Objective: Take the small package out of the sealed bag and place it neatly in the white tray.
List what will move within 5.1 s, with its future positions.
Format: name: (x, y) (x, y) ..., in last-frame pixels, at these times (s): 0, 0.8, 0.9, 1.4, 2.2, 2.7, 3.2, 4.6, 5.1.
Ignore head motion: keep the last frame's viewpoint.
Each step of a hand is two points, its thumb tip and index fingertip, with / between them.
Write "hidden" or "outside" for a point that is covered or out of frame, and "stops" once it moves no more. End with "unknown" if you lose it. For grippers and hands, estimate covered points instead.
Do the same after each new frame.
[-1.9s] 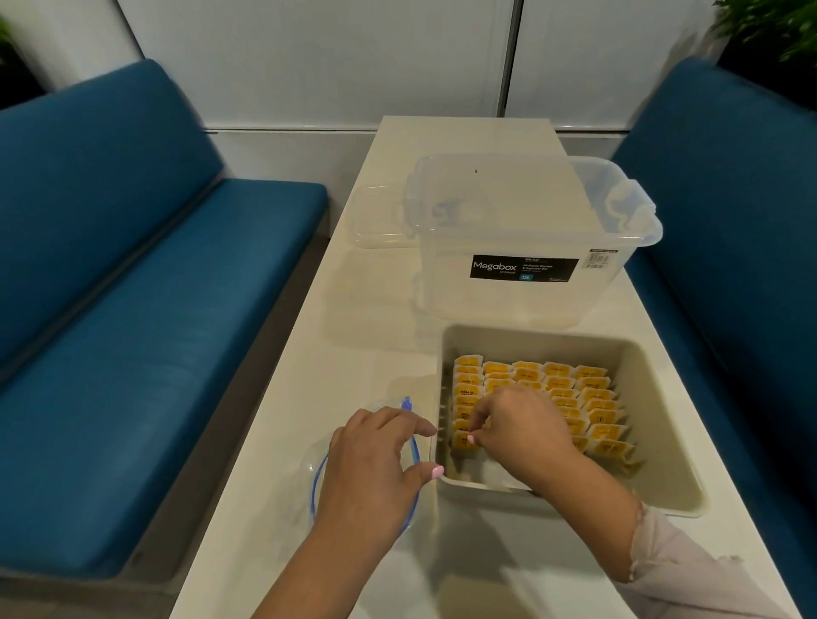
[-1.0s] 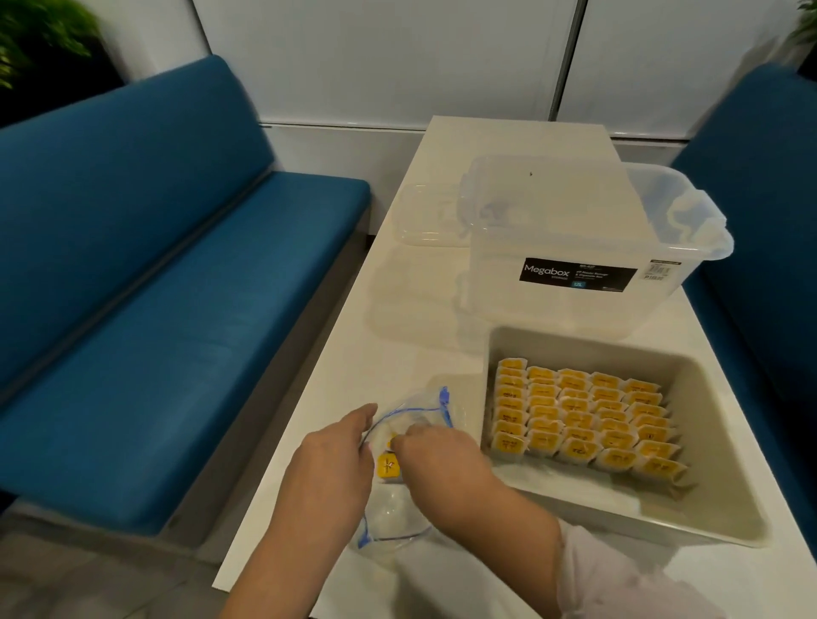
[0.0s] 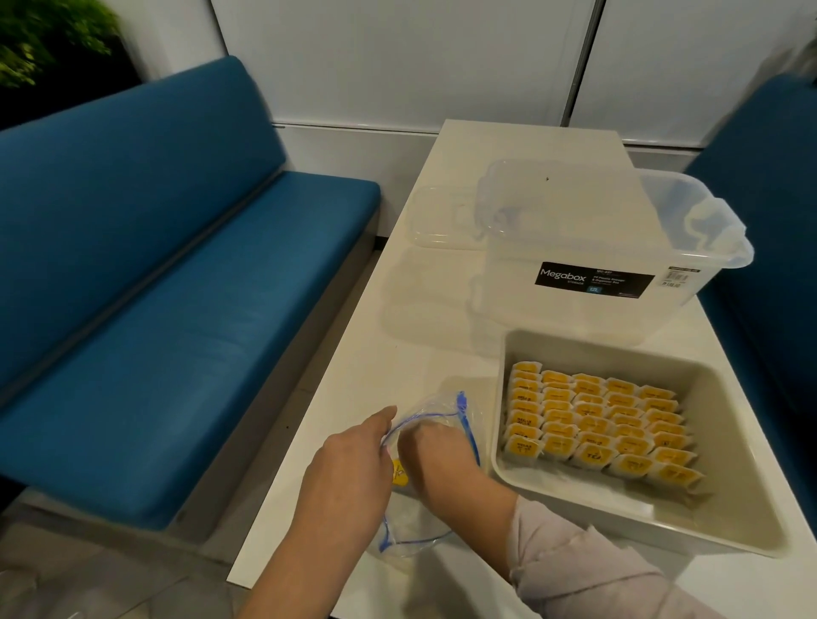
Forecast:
clear zip bag with blue seal: (419, 485) (419, 480) (424, 480) (473, 495) stops
tea bag with yellow tag: hidden hidden (427, 469) (445, 422) (457, 387) (453, 377) (461, 388) (590, 405) (574, 453)
tea bag with yellow tag: hidden hidden hidden (441, 426) (412, 410) (438, 436) hidden (501, 403) (488, 413)
left hand: (378, 438)/(393, 395) (376, 434)/(391, 390) (380, 436)/(394, 393) (391, 418)/(400, 381) (420, 415)/(405, 355) (446, 392)/(461, 400) (455, 359)/(444, 354) (494, 391)/(527, 379) (485, 399)/(522, 391)
right hand: (409, 458)/(415, 442) (415, 439)/(415, 431) (431, 429)/(425, 437) (451, 393)/(452, 408) (482, 365)/(477, 376) (481, 364)/(471, 373) (457, 371)/(452, 355) (586, 391)/(596, 391) (588, 443)/(581, 440)

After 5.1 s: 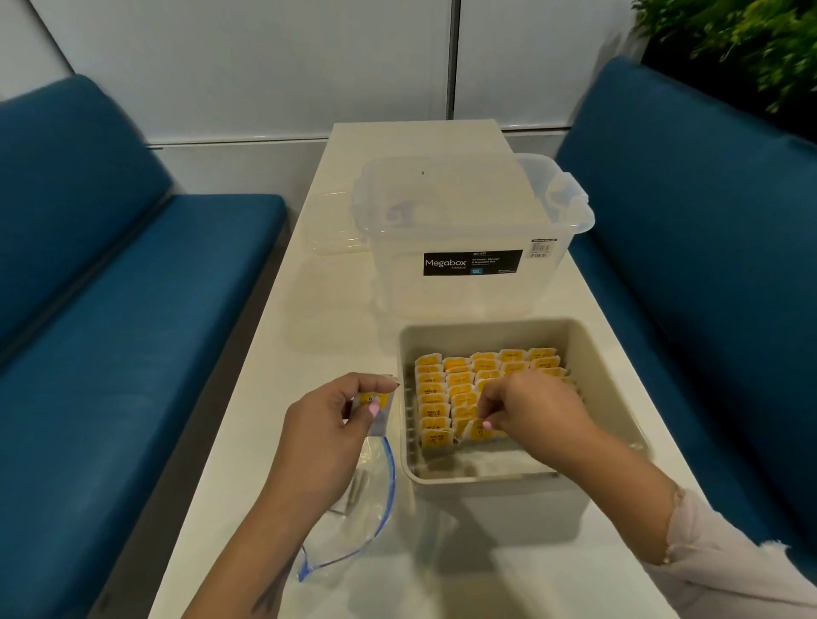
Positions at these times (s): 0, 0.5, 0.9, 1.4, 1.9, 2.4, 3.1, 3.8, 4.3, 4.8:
clear zip bag with blue seal: (357, 510) (357, 510) (357, 510) (357, 510) (357, 510) (357, 510) (357, 510) (357, 510) (335, 504) (319, 506)
tea bag with yellow tag: (373, 412) (375, 417) (383, 411) (408, 395) (428, 389) (512, 409) (502, 434) (508, 439) stops
tea bag with yellow tag: (347, 495) (347, 495) (347, 495) (347, 495) (347, 495) (347, 495) (347, 495) (347, 495) (347, 495) (321, 494)
left hand: (373, 398)/(400, 384) (373, 404)/(399, 392) (384, 409)/(383, 404) (411, 393)/(387, 371) (446, 413)/(438, 381) (446, 454)/(454, 406) (448, 460)/(450, 413) (353, 423)/(372, 392) (305, 466)/(294, 428) (294, 469)/(295, 431)
right hand: (483, 416)/(478, 414) (474, 420)/(464, 419) (467, 423)/(460, 410) (432, 351)/(429, 354) (420, 359)/(416, 361) (515, 392)/(512, 389) (504, 420)/(505, 417) (502, 423)/(504, 407) (347, 448)/(341, 440) (332, 486)/(325, 465)

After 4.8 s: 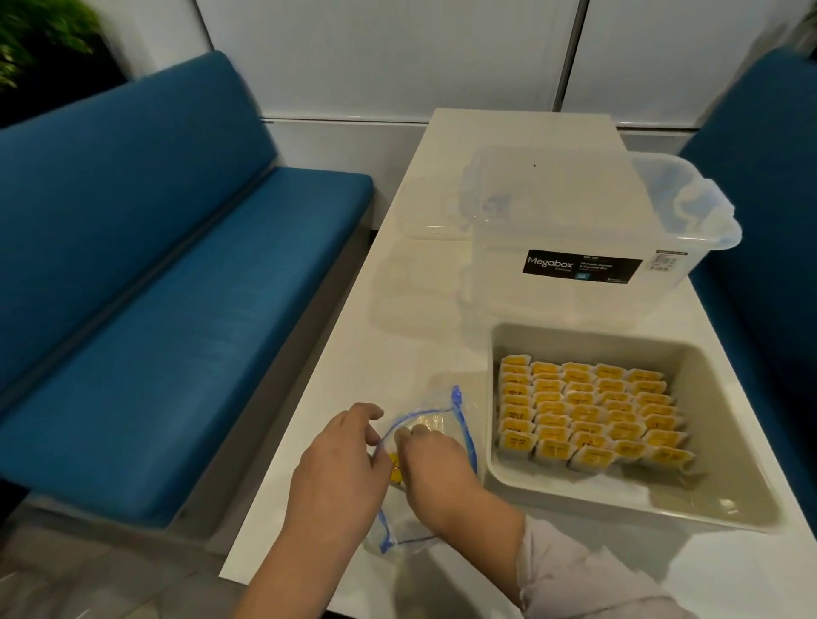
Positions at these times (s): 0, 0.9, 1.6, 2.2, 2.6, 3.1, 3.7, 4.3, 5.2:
clear zip bag with blue seal: (415, 482) (441, 472) (441, 472) (441, 472) (441, 472) (441, 472) (441, 472) (441, 472) (424, 483)
tea bag with yellow tag: (397, 470) (471, 416) (574, 417) (666, 430) (655, 463) (636, 465) stops
left hand: (381, 440)/(385, 405) (416, 416)/(419, 399) (546, 428)/(557, 421) (569, 501)/(571, 457) (568, 507)/(573, 469) (568, 507)/(573, 473) (550, 475)/(568, 451) (402, 445)/(402, 408) (388, 439)/(400, 408)
right hand: (408, 465)/(401, 443) (455, 427)/(482, 424) (561, 396)/(574, 399) (667, 414)/(668, 413) (667, 443)/(660, 442) (647, 441)/(640, 439) (648, 436)/(643, 422) (447, 436)/(434, 419) (415, 469)/(415, 436)

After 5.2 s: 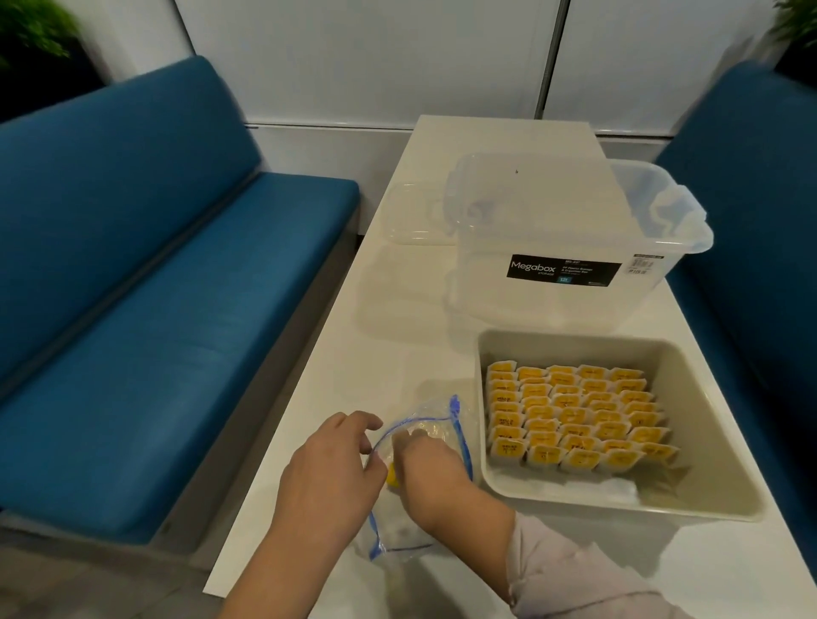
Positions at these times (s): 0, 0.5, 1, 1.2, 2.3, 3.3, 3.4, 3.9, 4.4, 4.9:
clear zip bag with blue seal: (411, 488) (409, 488) (441, 467) stops
tea bag with yellow tag: (393, 475) (407, 467) (430, 414) (435, 389) (481, 382) (696, 450) (693, 459) (664, 465) stops
left hand: (375, 445)/(387, 413) (388, 429)/(384, 400) (428, 416)/(419, 382) (429, 382)/(414, 362) (479, 403)/(470, 359) (533, 492)/(547, 443) (533, 492)/(547, 443) (534, 493)/(542, 443) (540, 485)/(543, 440) (479, 426)/(500, 397)
right hand: (403, 474)/(403, 441) (410, 452)/(401, 435) (430, 409)/(430, 378) (437, 418)/(442, 380) (492, 364)/(492, 362) (704, 436)/(692, 430) (701, 441)/(689, 435) (664, 452)/(661, 442) (655, 450)/(654, 435) (664, 432)/(655, 412)

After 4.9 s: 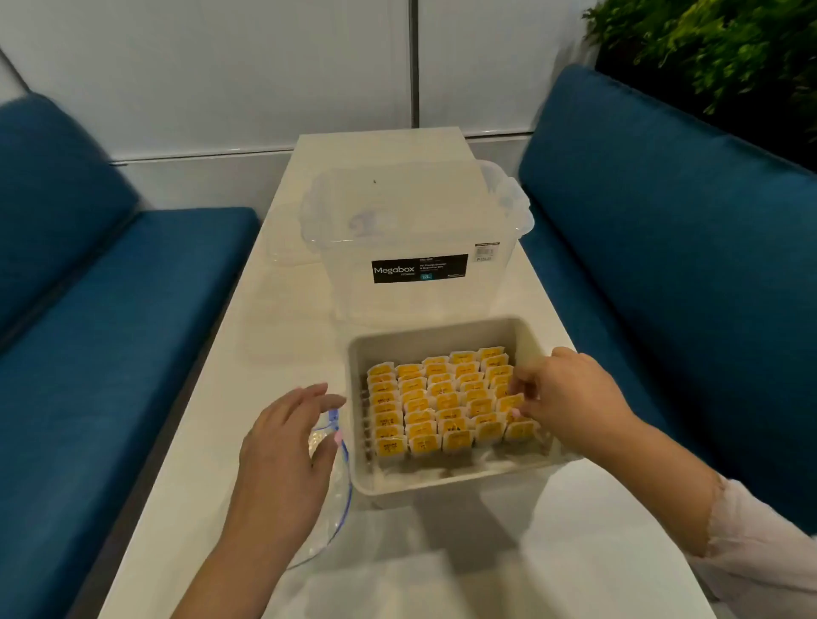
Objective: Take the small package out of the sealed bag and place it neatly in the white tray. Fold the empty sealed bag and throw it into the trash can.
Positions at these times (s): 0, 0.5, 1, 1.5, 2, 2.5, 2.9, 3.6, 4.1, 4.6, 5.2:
clear zip bag with blue seal: (325, 498) (303, 495) (222, 464) (197, 418) (229, 435) (240, 454) (234, 376) (223, 389) (168, 413) (426, 499) outside
left hand: (337, 436)/(350, 403) (281, 456)/(273, 413) (178, 426)/(203, 427) (155, 381)/(227, 365) (197, 396)/(233, 366) (192, 452)/(222, 385) (193, 392)/(226, 361) (215, 399)/(230, 368) (197, 416)/(242, 378) (418, 500)/(427, 456) outside
right hand: (507, 398)/(501, 382) (386, 413)/(391, 402) (316, 426)/(312, 408) (127, 511)/(172, 390) (252, 416)/(317, 336) (325, 418)/(280, 409) (240, 485)/(273, 343) (269, 363)/(297, 367) (238, 410)/(183, 420) (409, 525)/(416, 442) outside

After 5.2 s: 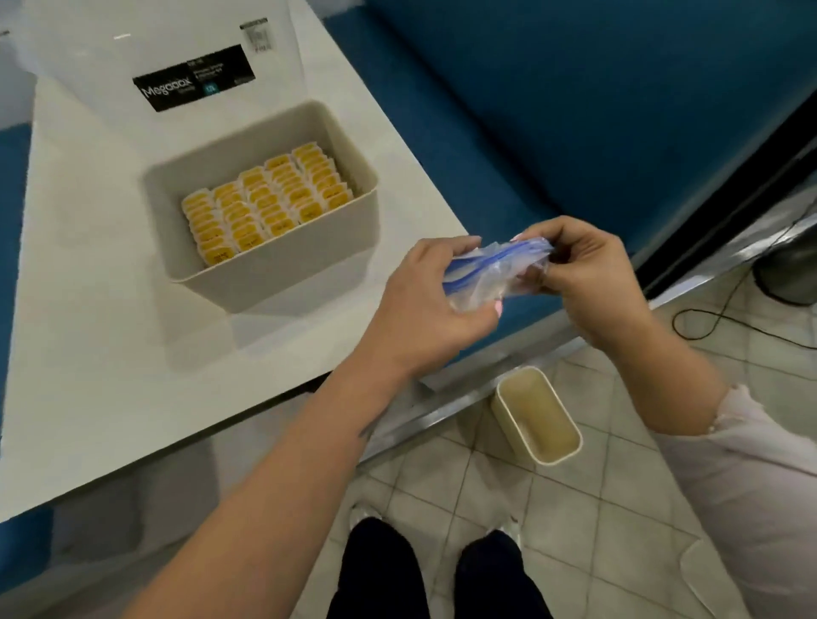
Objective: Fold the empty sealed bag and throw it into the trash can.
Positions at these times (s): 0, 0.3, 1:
clear zip bag with blue seal: (495, 272) (583, 318) (549, 409)
left hand: (505, 300)/(487, 236) (559, 327)/(571, 298) (540, 396)/(548, 394)
right hand: (517, 272)/(521, 251) (599, 323)/(597, 300) (558, 414)/(557, 403)

